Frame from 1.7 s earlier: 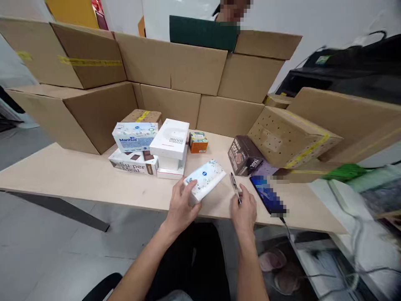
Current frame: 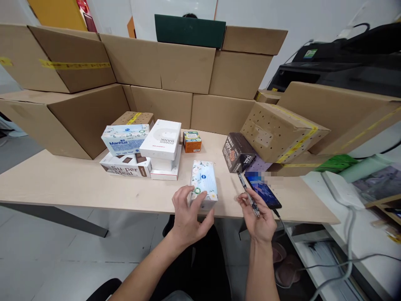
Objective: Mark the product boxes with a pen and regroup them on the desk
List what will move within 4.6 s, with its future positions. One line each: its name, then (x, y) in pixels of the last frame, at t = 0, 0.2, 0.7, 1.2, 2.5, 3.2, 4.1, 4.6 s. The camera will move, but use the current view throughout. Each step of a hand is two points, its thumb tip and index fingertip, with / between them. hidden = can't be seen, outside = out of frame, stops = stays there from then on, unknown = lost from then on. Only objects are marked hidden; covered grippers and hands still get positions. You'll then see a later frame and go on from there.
white and blue tissue pack: (204, 182) (205, 182) (202, 181) (205, 185) (206, 189) (209, 188) (208, 185) (206, 185)
pen: (249, 196) (251, 196) (252, 204) (248, 194) (239, 174) (246, 196) (230, 202) (230, 202)
left hand: (209, 209)/(207, 195) (216, 203)/(205, 185) (191, 200)/(207, 187) (201, 198)/(197, 182) (206, 196)/(210, 189) (206, 195)/(210, 188) (200, 197)/(199, 188) unknown
right hand: (259, 203)/(249, 193) (246, 204)/(249, 193) (249, 199)/(249, 202) (244, 190)/(241, 183) (221, 172)/(219, 179) (240, 189)/(236, 181) (248, 192)/(241, 185) (250, 192)/(243, 187)

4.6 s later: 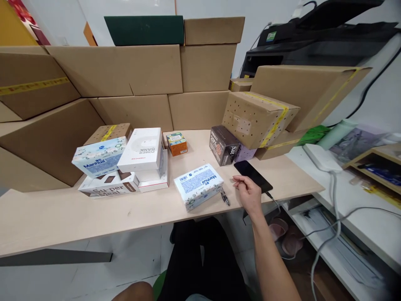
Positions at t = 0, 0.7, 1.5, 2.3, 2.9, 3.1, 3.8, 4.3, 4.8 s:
white and blue tissue pack: (199, 186) (200, 185) (200, 184) (189, 190) (189, 190) (189, 190) (189, 190) (199, 185) (183, 165)
black smartphone: (253, 176) (253, 176) (249, 176) (210, 206) (209, 210) (210, 208) (214, 202) (254, 188) (256, 182)
right hand: (240, 182)/(233, 178) (239, 183)/(232, 180) (247, 183)/(259, 168) (210, 223)/(234, 197) (208, 232)/(226, 204) (212, 230)/(228, 205) (213, 227)/(230, 198) (256, 198)/(266, 176) (253, 186)/(264, 173)

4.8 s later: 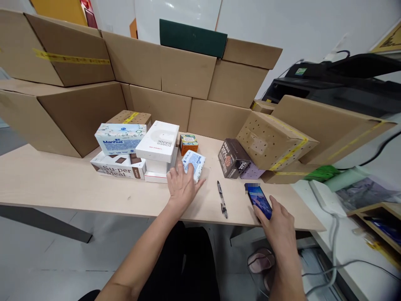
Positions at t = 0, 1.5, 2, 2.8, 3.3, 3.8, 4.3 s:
white and blue tissue pack: (193, 165) (196, 157) stops
pen: (222, 199) (222, 199) (222, 199) (222, 199) (240, 194) (232, 187) (221, 188)
dark brown product box: (234, 158) (198, 194) (200, 200) stops
left hand: (201, 179)/(190, 166) (160, 191)/(167, 178) (173, 208)/(171, 196) (177, 224)/(181, 215) (207, 219)/(210, 211) (214, 218)/(210, 204) (214, 218)/(209, 202)
right hand: (255, 205)/(268, 196) (217, 207)/(226, 183) (222, 215)/(226, 195) (226, 205)/(226, 192) (245, 196)/(239, 190) (234, 182)/(235, 183) (213, 180)/(213, 183)

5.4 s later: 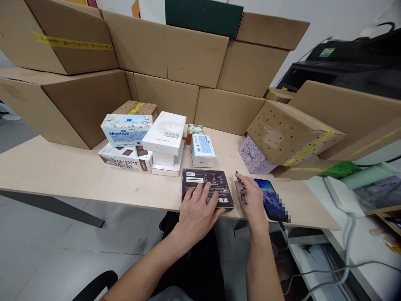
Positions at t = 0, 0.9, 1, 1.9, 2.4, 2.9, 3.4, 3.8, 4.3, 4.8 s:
black smartphone: (271, 200) (268, 199) (268, 203) (236, 226) (230, 223) (246, 220) (276, 206) (276, 204) (292, 218) (292, 218)
dark brown product box: (207, 188) (208, 199) (208, 199) (208, 199) (208, 199) (208, 199) (212, 189) (211, 189) (207, 201) (215, 134)
left hand: (222, 206)/(217, 192) (237, 245)/(247, 239) (240, 243)/(247, 234) (225, 220)/(222, 205) (225, 218)/(219, 202) (230, 226)/(227, 202) (196, 204)/(198, 194) (193, 202)/(198, 195) (180, 201)/(186, 195) (188, 197)/(194, 189)
right hand: (238, 183)/(234, 175) (262, 205)/(280, 196) (261, 207)/(281, 198) (214, 224)/(247, 212) (213, 222)/(243, 210) (224, 220)/(258, 206) (267, 208)/(288, 200) (261, 205)/(274, 193) (235, 215)/(227, 201) (225, 153)/(229, 137)

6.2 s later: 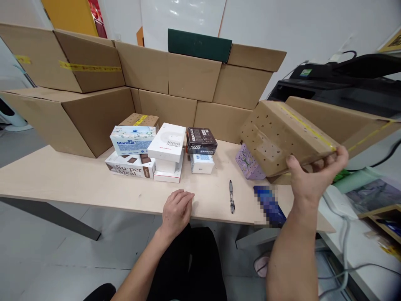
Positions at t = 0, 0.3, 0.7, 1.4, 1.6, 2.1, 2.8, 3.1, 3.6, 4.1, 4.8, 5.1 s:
pen: (231, 196) hidden hidden hidden hidden hidden (243, 181) (281, 186) (249, 185) (243, 183) stops
dotted cardboard box with yellow tape: (287, 138) (220, 182) (207, 195) (219, 194) (216, 201) (211, 198) (213, 194) (212, 194) stops
left hand: (189, 201)/(196, 195) (152, 204)/(150, 192) (152, 203)/(159, 187) (179, 209)/(176, 196) (175, 226)/(169, 206) (171, 219)/(166, 196) (211, 229)/(220, 225) (228, 222)/(232, 209) (227, 214)/(230, 205) stops
right hand: (285, 158)/(335, 143) (248, 208)/(266, 175) (234, 214)/(243, 179) (264, 221)/(255, 189) (249, 222)/(254, 203) (260, 230)/(246, 207) (244, 194)/(239, 191) (268, 189)/(280, 181) (230, 181)/(231, 178) (227, 180)/(226, 182) stops

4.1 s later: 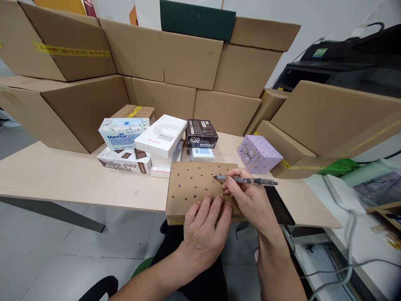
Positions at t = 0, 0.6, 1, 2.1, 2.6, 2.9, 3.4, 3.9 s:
black smartphone: (280, 207) (280, 207) (280, 207) (280, 207) (277, 201) (281, 207) (306, 256) hidden
dotted cardboard box with yellow tape: (207, 191) (207, 191) (208, 193) (212, 191) (212, 192) (212, 194) (213, 199) (213, 199)
left hand: (225, 214)/(230, 203) (224, 213)/(230, 202) (225, 213)/(230, 201) (228, 210)/(231, 202) (227, 211)/(231, 202) (226, 214)/(232, 203) (239, 248)/(244, 219) (244, 233)/(234, 214)
right hand: (227, 177)/(226, 179) (227, 177)/(225, 179) (226, 177)/(224, 180) (244, 195)/(236, 181) (268, 205)/(284, 198) (271, 208)/(292, 201) (251, 234)/(292, 215) (226, 227)/(267, 216)

